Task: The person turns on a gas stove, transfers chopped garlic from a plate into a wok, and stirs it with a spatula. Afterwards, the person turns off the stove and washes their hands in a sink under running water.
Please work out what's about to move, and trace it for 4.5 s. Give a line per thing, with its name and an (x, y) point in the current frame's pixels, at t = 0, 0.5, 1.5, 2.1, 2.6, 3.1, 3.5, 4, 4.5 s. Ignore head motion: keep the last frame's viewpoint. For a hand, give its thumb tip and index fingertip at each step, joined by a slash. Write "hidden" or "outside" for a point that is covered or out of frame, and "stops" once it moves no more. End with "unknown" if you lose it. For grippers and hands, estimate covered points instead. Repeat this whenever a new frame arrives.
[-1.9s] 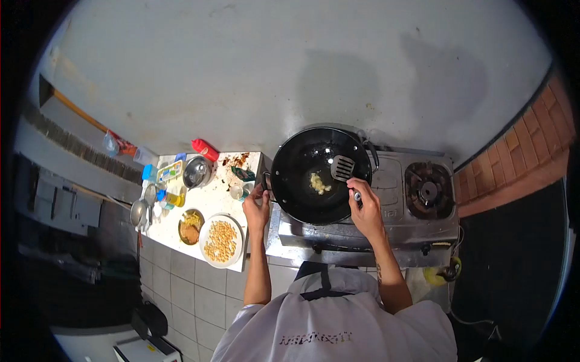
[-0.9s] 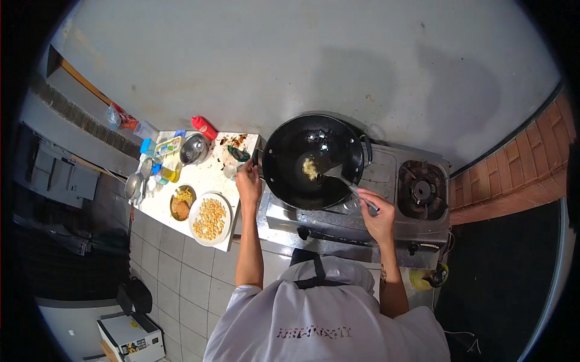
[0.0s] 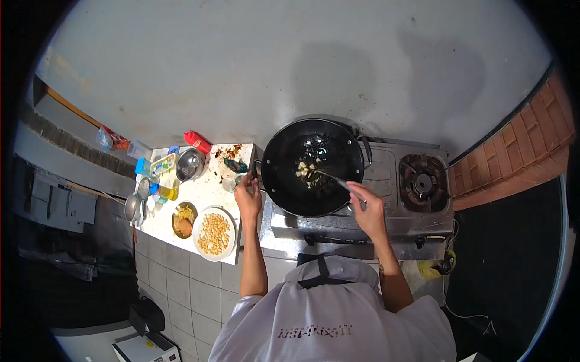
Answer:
slotted metal spatula with grey handle: (336, 180) (333, 163) (323, 169) (332, 169) (324, 170) (323, 171) (328, 176) (331, 169) (330, 171)
right hand: (353, 194)/(351, 185) (340, 176)/(340, 166) (329, 184)/(329, 174) (337, 182)/(339, 173) (329, 184)/(329, 177) (333, 184)/(331, 177) (341, 192)/(343, 181) (343, 186)/(346, 178) (340, 185)/(343, 179)

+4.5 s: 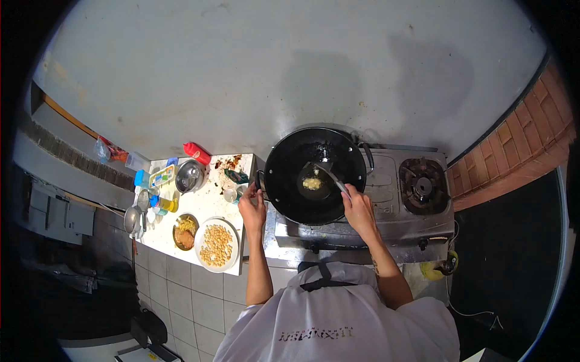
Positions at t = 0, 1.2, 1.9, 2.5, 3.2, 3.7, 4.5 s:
slotted metal spatula with grey handle: (333, 178) (337, 173) (331, 179) (331, 185) (324, 182) (320, 183) (324, 192)
right hand: (344, 192)/(347, 186) (353, 193)/(355, 191) (348, 195)/(349, 191) (346, 202)/(347, 192) (343, 206)/(334, 188) (342, 207)/(330, 193) (351, 212)/(335, 200)

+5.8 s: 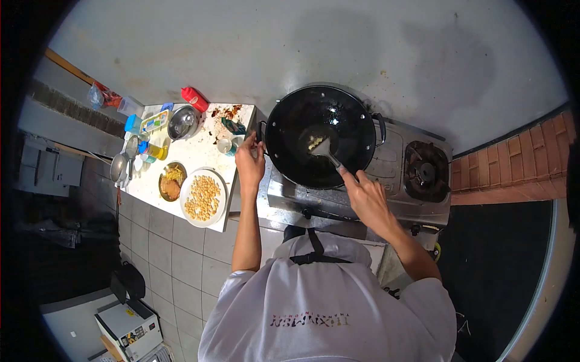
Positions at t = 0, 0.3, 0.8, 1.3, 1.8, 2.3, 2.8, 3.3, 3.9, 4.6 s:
slotted metal spatula with grey handle: (332, 158) (332, 158) (336, 158) (334, 151) (335, 153) (345, 148) (347, 147) (348, 153) (357, 147) (351, 165)
right hand: (355, 188)/(344, 168) (351, 184)/(345, 169) (355, 184)/(350, 168) (346, 175)/(344, 162) (351, 176)/(348, 162) (357, 170)/(355, 158) (359, 170)/(359, 157) (357, 173)/(362, 161) (378, 166)/(379, 163) (357, 181)/(359, 171)

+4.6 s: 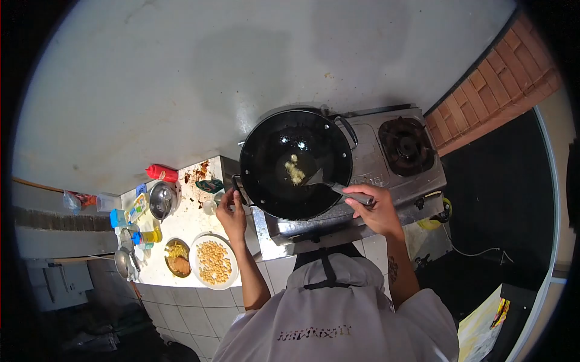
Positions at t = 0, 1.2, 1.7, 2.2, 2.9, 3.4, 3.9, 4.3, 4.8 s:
slotted metal spatula with grey handle: (335, 187) (322, 185) (322, 170) (321, 172) (323, 172) (332, 174) (337, 166) (325, 168) (320, 172)
right hand: (348, 200)/(345, 190) (333, 200)/(335, 193) (331, 192)/(332, 184) (333, 187)/(334, 179) (336, 190)/(335, 182) (348, 190)/(348, 183) (343, 187)/(343, 180) (332, 187)/(333, 182) (327, 183)/(328, 179)

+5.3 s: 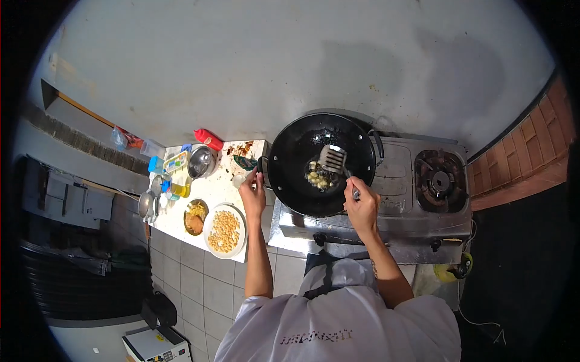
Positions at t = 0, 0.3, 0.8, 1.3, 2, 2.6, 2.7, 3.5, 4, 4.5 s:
slotted metal spatula with grey handle: (343, 170) (338, 172) (349, 169) (333, 175) (340, 174) (345, 178) (348, 183) (338, 214) (333, 206) (340, 203)
left hand: (260, 173)/(256, 167) (260, 173)/(256, 167) (261, 173)/(257, 168) (261, 175)/(256, 168) (260, 176)/(255, 169) (262, 192)/(254, 182) (263, 198)/(255, 187) (263, 237)/(259, 225) (263, 218)/(258, 205) (255, 200)/(252, 189)
right hand: (347, 184)/(350, 181) (341, 193)/(344, 188) (344, 187)/(348, 183) (337, 193)/(339, 187) (345, 184)/(347, 179) (361, 198)/(360, 189) (364, 205)/(362, 194) (354, 239)/(350, 229) (346, 225)/(343, 217) (352, 220)/(348, 214)

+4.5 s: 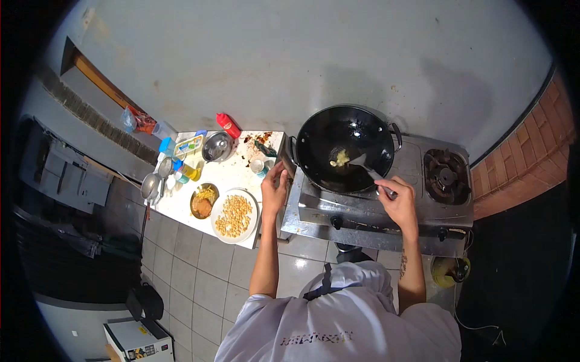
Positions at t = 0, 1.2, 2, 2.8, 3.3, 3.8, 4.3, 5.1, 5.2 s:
slotted metal spatula with grey handle: (371, 172) (380, 142) (366, 141) (393, 169) (397, 182) (386, 170) (356, 159) (399, 179) (399, 181)
left hand: (286, 171)/(282, 162) (290, 144)/(287, 144) stops
right hand: (381, 188)/(378, 181) (386, 145)/(389, 141) (372, 151)/(373, 145) (417, 190)/(417, 177) (423, 205)/(426, 195) (407, 192)/(411, 186) (376, 177)/(380, 176) (421, 203)/(424, 196) (420, 203)/(424, 195)

